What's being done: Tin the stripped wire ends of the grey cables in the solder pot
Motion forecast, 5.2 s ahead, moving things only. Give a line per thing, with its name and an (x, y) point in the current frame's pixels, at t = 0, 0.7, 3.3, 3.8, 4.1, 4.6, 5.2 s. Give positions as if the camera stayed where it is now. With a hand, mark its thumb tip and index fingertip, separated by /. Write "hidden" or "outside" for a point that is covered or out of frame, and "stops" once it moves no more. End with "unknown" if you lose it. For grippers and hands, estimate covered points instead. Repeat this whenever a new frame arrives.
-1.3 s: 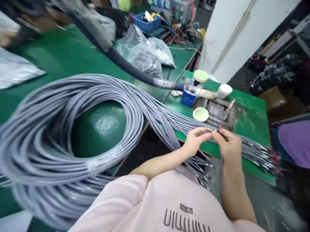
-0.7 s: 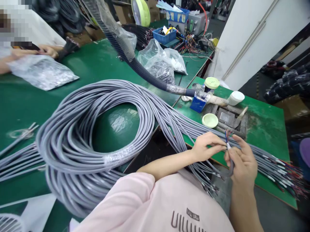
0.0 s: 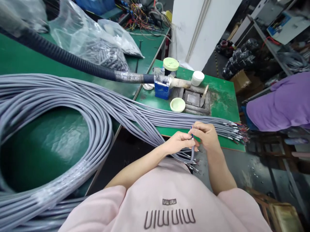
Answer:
grey cable with stripped wire ends: (193, 152) (193, 151) (209, 133) (209, 127) (210, 102) (210, 96) (209, 98)
left hand: (197, 143)/(197, 148) (197, 146)/(195, 147) (141, 132)/(136, 130) unknown
right hand: (190, 130)/(191, 137) (192, 133)/(194, 141) (204, 130)/(202, 123) (201, 122)/(201, 117) (199, 100)/(198, 95) (197, 96)/(196, 94) (196, 95)/(196, 93)

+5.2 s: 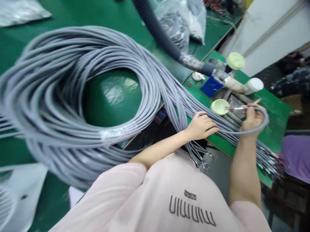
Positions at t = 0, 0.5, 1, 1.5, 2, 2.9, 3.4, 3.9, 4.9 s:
grey cable with stripped wire ends: (266, 117) (253, 116) (245, 117) (272, 111) (262, 111) (277, 130) (269, 150) (235, 163) (231, 164)
left hand: (218, 130)/(216, 128) (214, 129)/(216, 127) (213, 128)/(215, 127) (213, 128)/(217, 121) (214, 127)/(219, 119) (214, 125)/(217, 122) (229, 138)/(230, 137) (240, 146)/(234, 149) (236, 138)/(229, 136)
right hand: (250, 107)/(249, 105) (240, 104)/(237, 102) (232, 102)/(229, 101) (262, 103)/(259, 101) (256, 104)/(253, 103) (268, 120)/(265, 116) (260, 137)/(259, 132) (236, 157)/(233, 152) (228, 154)/(223, 153)

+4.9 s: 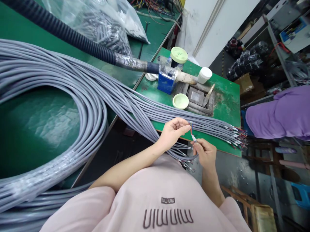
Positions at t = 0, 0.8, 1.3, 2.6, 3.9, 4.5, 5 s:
grey cable with stripped wire ends: (196, 152) (197, 137) (198, 127) (201, 116) (196, 157) (193, 161) (195, 159)
left hand: (192, 127)/(188, 127) (190, 126)/(187, 128) (178, 120)/(178, 120) (177, 120)/(178, 121) (193, 138)/(195, 138) (194, 138)/(187, 140) (192, 137)/(189, 138)
right hand: (194, 143)/(190, 144) (192, 129)/(189, 127) (188, 100)/(189, 105) (199, 97)/(200, 100) (193, 139)/(196, 123) (192, 143)/(194, 129) (193, 144)/(196, 130)

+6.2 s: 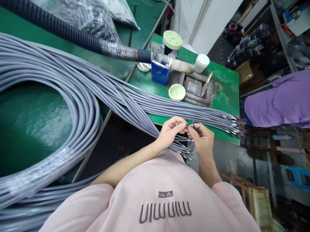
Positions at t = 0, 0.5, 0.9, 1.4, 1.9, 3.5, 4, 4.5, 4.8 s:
grey cable with stripped wire ends: (193, 143) (196, 134) (212, 116) (210, 103) (208, 103) (196, 142) (195, 144) stops
left hand: (186, 124)/(186, 125) (191, 127)/(189, 129) (174, 113)/(175, 112) stops
right hand: (189, 128)/(188, 129) (194, 119)/(193, 121) (204, 95)/(204, 98) (198, 88)/(199, 88) (198, 87)/(199, 87) (185, 129)/(185, 115) (183, 130)/(188, 127) (189, 127)/(189, 127) (191, 125)/(191, 128)

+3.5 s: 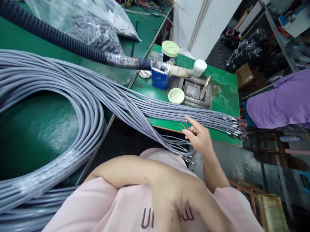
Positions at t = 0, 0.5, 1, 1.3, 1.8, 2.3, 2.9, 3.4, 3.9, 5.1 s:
grey cable with stripped wire ends: (195, 143) (194, 146) (194, 147) (195, 146) (195, 143) (195, 137) (192, 136) (198, 157) (184, 157) hidden
right hand: (184, 131)/(184, 117) (182, 132)/(187, 128) (187, 128)/(187, 129) (189, 126)/(189, 129) (188, 123)/(188, 124) (191, 126)/(189, 125) (185, 131)/(185, 132) (200, 154)/(201, 161) (184, 159)/(184, 161) (222, 144)/(214, 146)

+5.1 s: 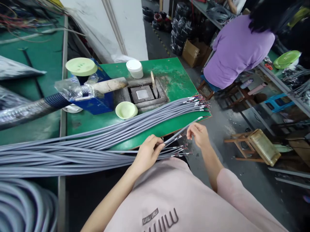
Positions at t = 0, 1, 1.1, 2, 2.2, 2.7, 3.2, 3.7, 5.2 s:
grey cable with stripped wire ends: (178, 133) (174, 149) (173, 150) (170, 145) (170, 147) (164, 134) (161, 124) (162, 120) (168, 105)
left hand: (163, 144)/(162, 145) (158, 129)/(158, 127) (158, 128)/(159, 127) (161, 134)/(159, 134) (157, 134)/(155, 134) (144, 129)/(144, 127) (142, 130)/(145, 127) stops
right hand: (190, 127)/(187, 132) (166, 141)/(162, 144) (165, 142)/(162, 144) (161, 134)/(157, 131) (160, 134)/(158, 136) (137, 113)/(145, 119) (124, 107)/(131, 110) (127, 101)/(133, 103) (147, 89)/(150, 89)

